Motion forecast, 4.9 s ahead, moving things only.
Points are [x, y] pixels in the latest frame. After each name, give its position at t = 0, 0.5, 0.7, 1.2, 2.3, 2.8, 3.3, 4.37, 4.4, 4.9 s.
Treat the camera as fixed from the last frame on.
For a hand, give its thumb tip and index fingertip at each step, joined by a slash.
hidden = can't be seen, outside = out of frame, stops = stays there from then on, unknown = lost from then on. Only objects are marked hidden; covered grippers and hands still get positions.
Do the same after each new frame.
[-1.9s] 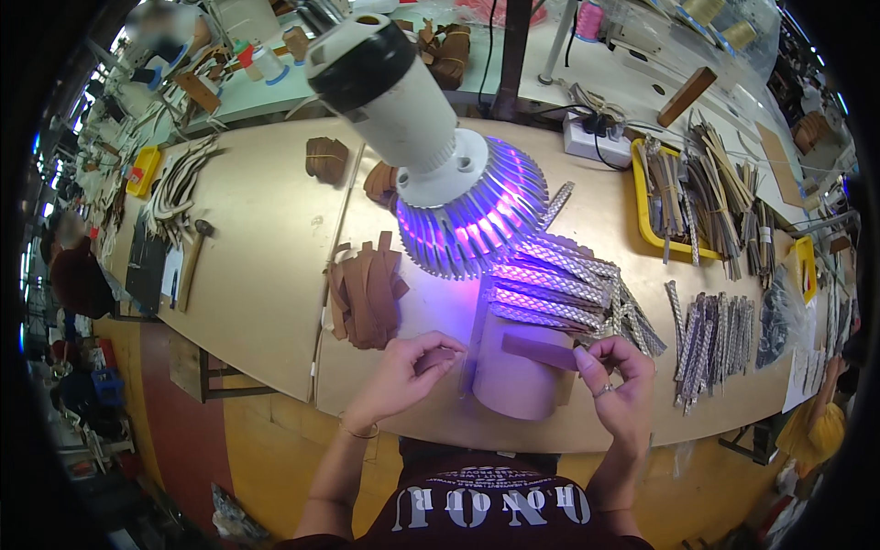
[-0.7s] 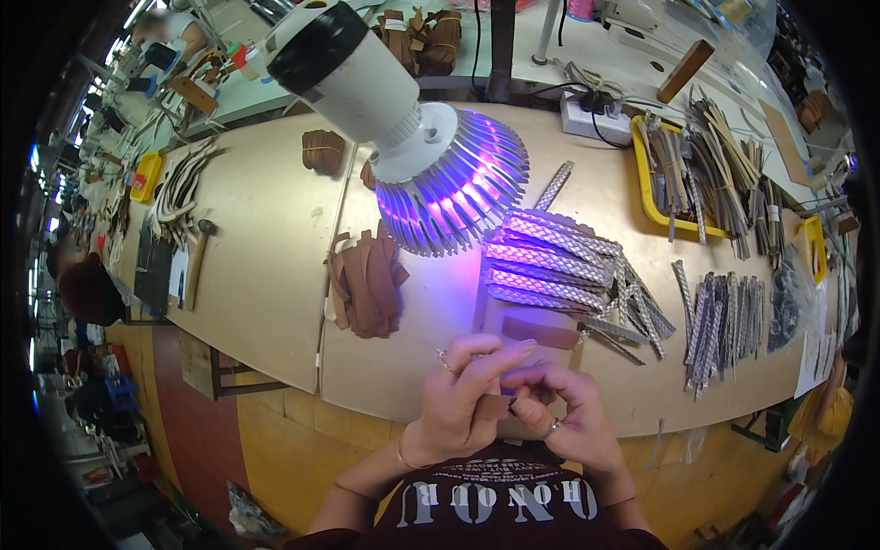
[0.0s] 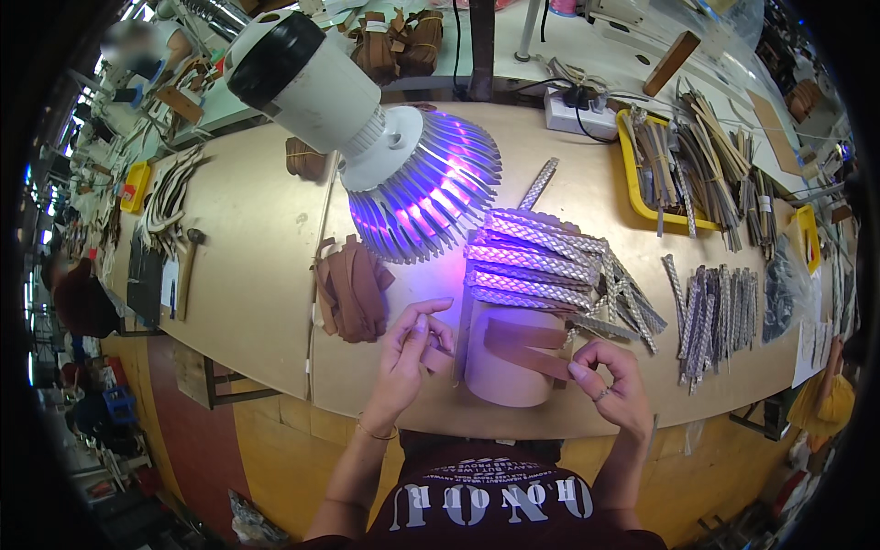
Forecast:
brown leather strip: [436, 359] [469, 375] [463, 369] [461, 367] [487, 441] [515, 394] [514, 384] stops
left hand: [426, 318]/[451, 302] [476, 343]/[482, 336] [476, 349]/[477, 350] [451, 339]/[468, 330] [501, 462]/[505, 389] [460, 388]/[470, 359] [459, 382]/[446, 338] [494, 419]/[480, 360] [493, 419]/[480, 361] [462, 408]/[449, 371]
right hand: [571, 369]/[575, 372] [569, 357]/[570, 358] [569, 361]/[573, 363] [569, 368]/[584, 355] [509, 452]/[503, 441] [566, 404]/[564, 400] [564, 393]/[565, 389] [612, 345]/[621, 343] [615, 344]/[624, 340] [606, 328]/[614, 321]

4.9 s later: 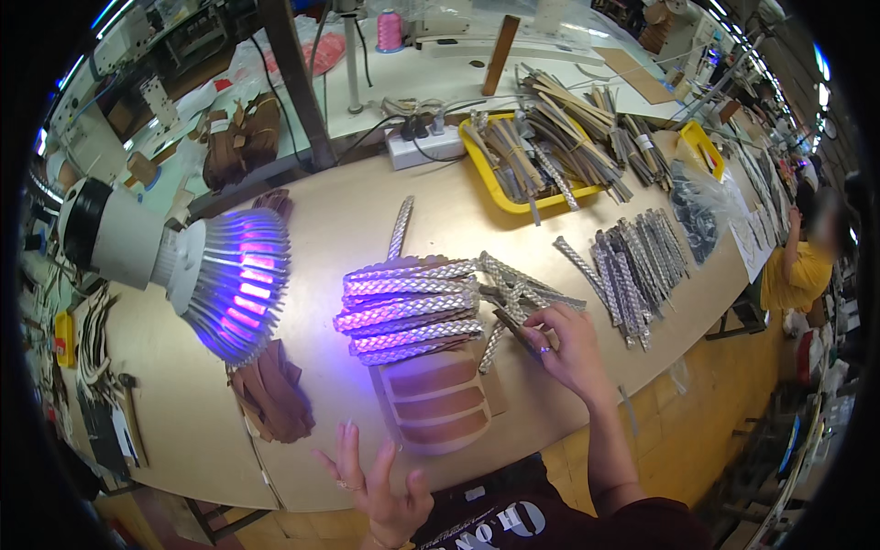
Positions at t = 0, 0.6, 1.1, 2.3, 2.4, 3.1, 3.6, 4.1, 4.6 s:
silver braided strip: [520, 331] [528, 349] [528, 349] [528, 349] [528, 349] hidden hidden hidden hidden
silver braided strip: hidden hidden hidden [610, 260] [624, 259] [716, 306] [525, 361] [405, 383] [391, 364]
left hand: [410, 469]/[379, 440] [375, 464]/[359, 441] [383, 467]/[375, 448] [482, 470]/[492, 457] [529, 466]/[538, 451] [602, 338]/[600, 323] [464, 478]/[487, 446] [381, 394]/[384, 360] [333, 368]/[347, 340]
right hand: [524, 335]/[530, 324] [609, 302]/[622, 297] [604, 302]/[614, 300] [604, 259]/[599, 246] [615, 264]/[614, 249] [700, 301]/[686, 286] [514, 335]/[460, 334] [418, 393]/[402, 326] [391, 365]/[398, 269]

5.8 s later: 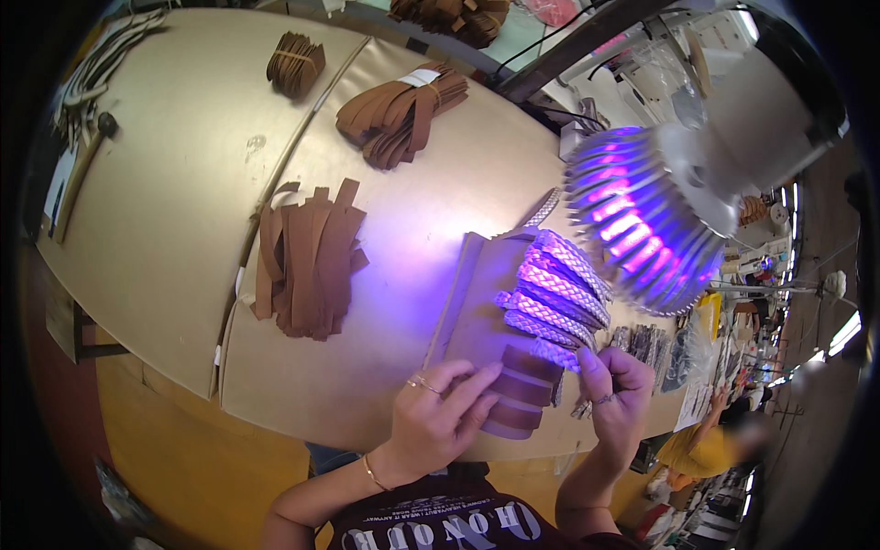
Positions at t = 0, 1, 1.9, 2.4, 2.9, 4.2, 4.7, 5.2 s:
brown leather strip: [531, 366] [531, 366] [531, 366] [531, 366] [531, 366] [516, 375] [511, 370] [571, 270]
silver braided strip: [564, 359] [535, 366] [538, 367] [535, 370] [520, 366] [505, 367] [503, 362] [570, 263]
left hand: [495, 394]/[499, 362] [505, 402]/[509, 370] [500, 394]/[501, 353] [473, 387]/[479, 351] [459, 383]/[461, 344] [501, 428]/[509, 377] [505, 438]/[513, 376] [479, 438]/[466, 398]
right hand: [579, 354]/[579, 382] [552, 363]/[551, 389] [542, 363]/[545, 374] [550, 365]/[552, 369] [543, 362]/[547, 372] [537, 374]/[526, 379] [528, 368]/[521, 373] [605, 301]/[586, 316]

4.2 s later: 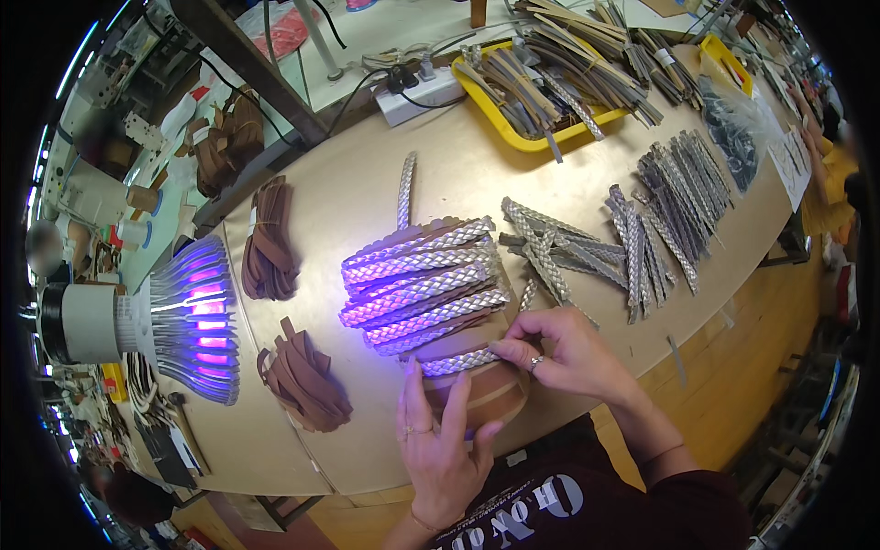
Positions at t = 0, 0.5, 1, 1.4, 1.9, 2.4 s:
brown leather strip: [461, 373] [460, 367] [416, 251] hidden hidden hidden
brown leather strip: [481, 386] [481, 386] [481, 386] [481, 386] [472, 374] [463, 357]
silver braided strip: [465, 362] [463, 357] [417, 242] stops
left hand: [499, 417]/[463, 374] [515, 422]/[466, 371] [462, 445]/[421, 421] [431, 403]/[421, 379] [437, 392]/[427, 388] [380, 396]/[372, 382]
right hand: [495, 350]/[507, 351] [491, 346]/[505, 345] [478, 241]/[496, 258] [527, 272]/[546, 270] [508, 368]/[522, 341] [608, 268]/[620, 260]

